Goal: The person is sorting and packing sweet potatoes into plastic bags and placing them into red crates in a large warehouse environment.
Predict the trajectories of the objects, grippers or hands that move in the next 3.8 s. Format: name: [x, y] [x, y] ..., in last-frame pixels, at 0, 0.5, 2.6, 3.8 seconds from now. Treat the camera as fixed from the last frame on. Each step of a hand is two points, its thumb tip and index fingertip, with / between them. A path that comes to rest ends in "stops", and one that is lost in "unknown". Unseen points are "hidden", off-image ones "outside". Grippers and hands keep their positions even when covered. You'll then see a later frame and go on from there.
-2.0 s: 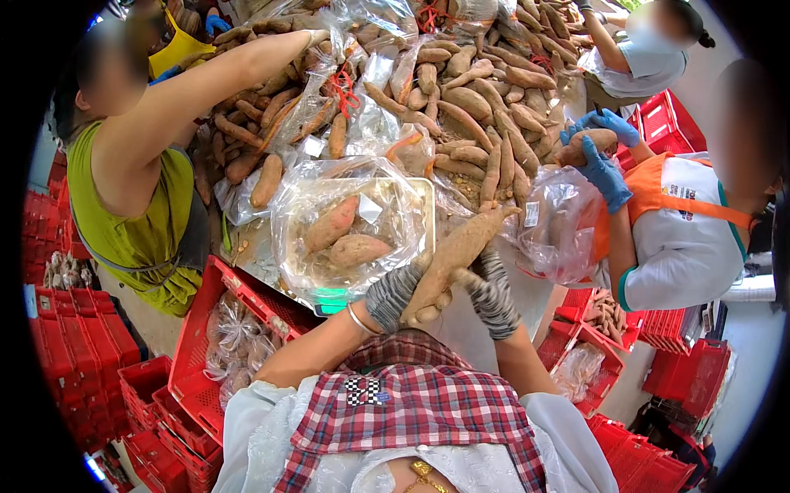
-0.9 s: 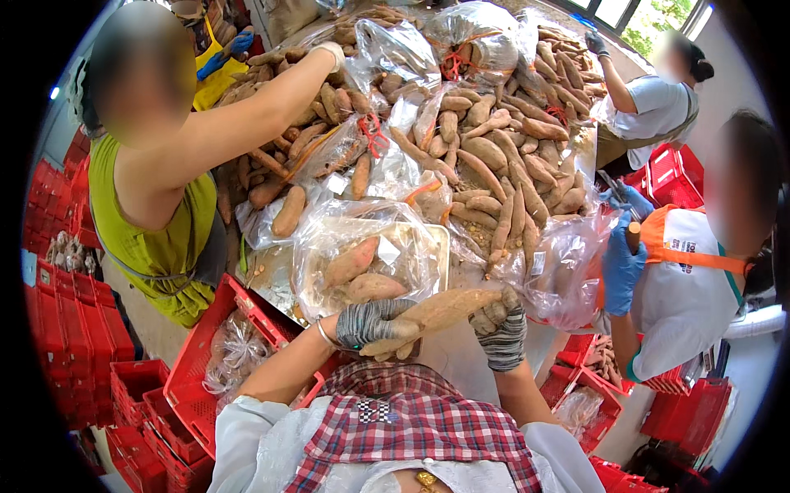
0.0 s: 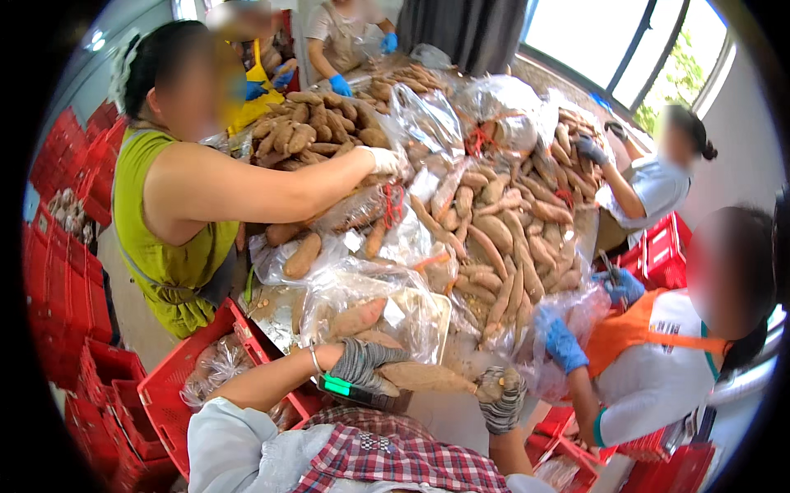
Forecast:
long tapered sweet potato: [423, 377] [400, 331] [384, 327] [384, 327]
small slim sweet potato: hidden hidden [469, 372] [480, 478]
left hand: [395, 392]/[408, 358] [377, 347]/[386, 322] [454, 389]/[453, 377] [444, 413]/[444, 404]
right hand: [501, 375]/[488, 384] [470, 334]/[475, 332] [480, 367]/[477, 359] [494, 475]/[492, 477]

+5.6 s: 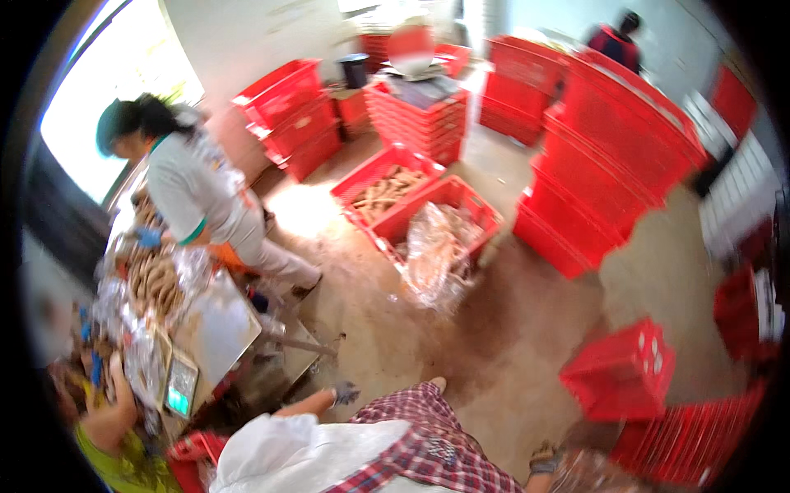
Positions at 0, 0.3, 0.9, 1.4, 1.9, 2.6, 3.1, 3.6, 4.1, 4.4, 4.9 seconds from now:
empty red plastic crate: [621, 370] [615, 369] [602, 367] [590, 365] [564, 319] [436, 198] [347, 148] [330, 135] [336, 128] [340, 138] [301, 155]
left hand: [352, 393]/[351, 392] [394, 367]/[395, 370] [406, 487]/[397, 489] [407, 485]/[399, 483] [386, 483]/[389, 483] [343, 452]/[348, 454] [328, 387]/[337, 390] [342, 385]/[336, 383] [345, 370]/[352, 375] [353, 360]/[360, 365] [378, 356]/[388, 359]
right hand: [557, 443]/[550, 442] [533, 355]/[527, 359] [527, 331]/[522, 338] [556, 321]/[551, 328] [610, 274]/[602, 281] [466, 110]/[458, 112] [355, 77]/[351, 86] [355, 80]/[350, 84] [359, 100]/[361, 102] [348, 132]/[355, 131] [306, 147]/[307, 141]

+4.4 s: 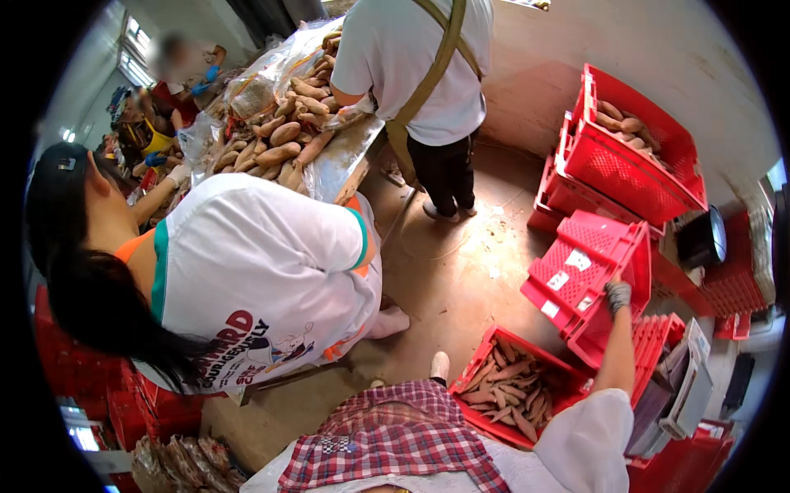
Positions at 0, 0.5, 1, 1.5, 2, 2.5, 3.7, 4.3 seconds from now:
empty red plastic crate: [590, 281] [530, 263] [492, 301] [444, 302] [444, 302] hidden hidden hidden
large orange-striped plastic sack: hidden hidden hidden hidden hidden hidden [223, 206] [212, 168]
left hand: [307, 421]/[309, 424] [317, 445]/[321, 450] [331, 450]/[338, 450] [348, 435]/[349, 426] [288, 436]/[290, 432] [222, 387]/[224, 387] [188, 223]/[186, 195] [195, 143]/[198, 137]
right hand: [606, 277]/[612, 284] [558, 238]/[569, 230] [479, 301]/[476, 305] [337, 424]/[343, 419] [275, 424]/[283, 420] [237, 379]/[247, 380] [237, 191]/[238, 184] [210, 148]/[216, 136]

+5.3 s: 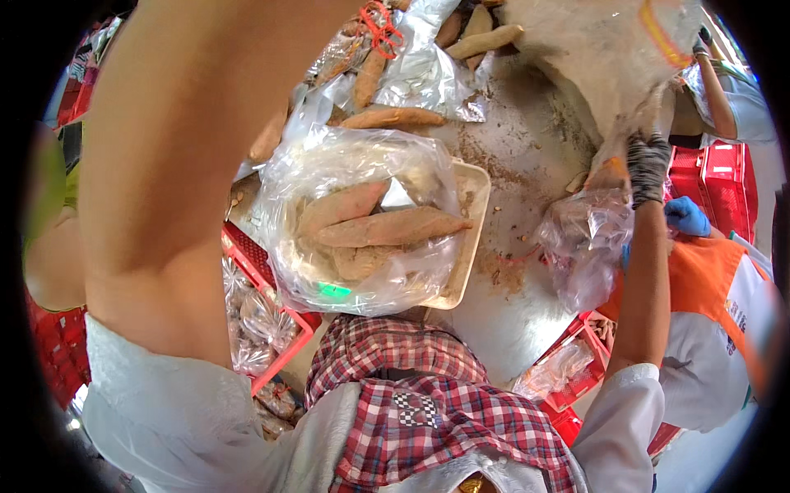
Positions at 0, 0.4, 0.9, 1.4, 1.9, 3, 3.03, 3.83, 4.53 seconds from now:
large orange-striped plastic sack: [611, 68] [602, 61] [547, 56] [531, 113] stops
white plastic sheet: [420, 62] [420, 62] [420, 62] [430, 12] outside outside stops
right hand: [631, 126]/[635, 118] [649, 111]/[651, 107] [647, 96]/[646, 101] [434, 57]/[418, 36] outside [449, 111]/[446, 111] [458, 112]/[455, 112] [466, 318]/[471, 296] [465, 313]/[468, 293]

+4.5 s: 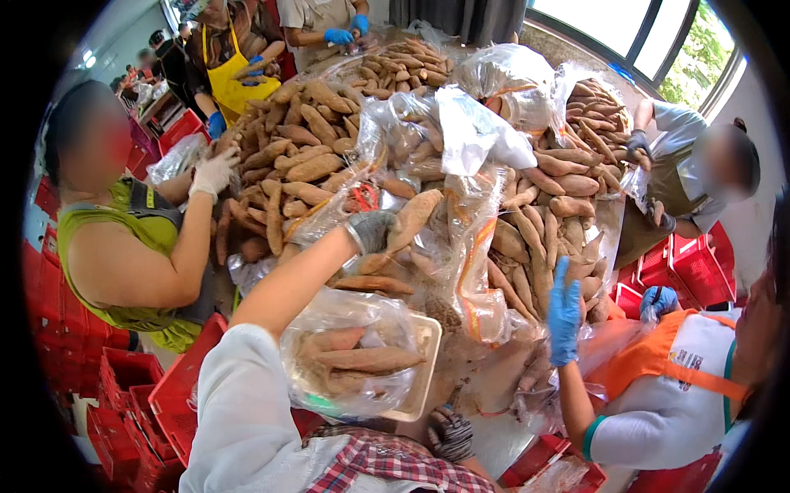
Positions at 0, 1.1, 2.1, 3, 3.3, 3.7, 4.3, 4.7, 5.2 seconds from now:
plump pointed sweet potato: [413, 217] [354, 448] [396, 447] [394, 451] [372, 438] [374, 419] [375, 438] [378, 432] [431, 397]
small blue-handled knife: hidden [455, 403] [423, 454] [462, 418] hidden hidden hidden hidden hidden
left hand: [389, 228]/[405, 223] [358, 466]/[379, 441] [405, 460]/[396, 435] [406, 466]/[402, 442] [368, 442]/[390, 417] [353, 423]/[382, 406] [362, 426]/[392, 416] [365, 438]/[380, 402] [388, 364]/[365, 320]
right hand: [431, 431]/[432, 415] [452, 412]/[463, 403] [413, 458]/[421, 444] [455, 421]/[460, 416] [437, 431]/[448, 417] [408, 455]/[415, 450] [396, 469]/[409, 423] [386, 460]/[406, 424] [423, 438]/[434, 409]

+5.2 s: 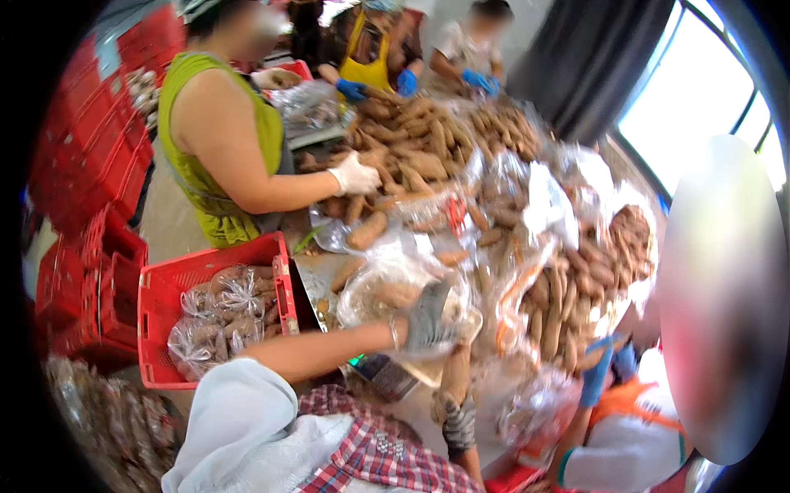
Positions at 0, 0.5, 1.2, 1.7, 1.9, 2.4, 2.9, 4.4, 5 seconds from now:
plump pointed sweet potato: [457, 372] [471, 373] [425, 293] hidden hidden hidden hidden hidden hidden
large fat sweet potato: hidden hidden hidden hidden hidden hidden [545, 305] [444, 371] [441, 354]
clear plastic packing bag: [395, 302] [395, 302] [401, 301] [412, 304] [418, 307] [412, 299] stops
left hand: [465, 316]/[465, 278] [414, 184]/[405, 162] [417, 246]/[412, 245] [391, 297]/[390, 288] [388, 292]/[387, 284] [372, 276]/[365, 243] [329, 265]/[323, 240] [438, 348]/[457, 353] [427, 318]/[452, 325]
right hand: [435, 405]/[451, 386] [464, 391]/[466, 382] [426, 310]/[438, 285] [437, 320]/[444, 306] [467, 318]/[470, 308] [533, 291]/[546, 281] [532, 313]/[556, 310] [447, 401]/[480, 379] [459, 395]/[474, 380]

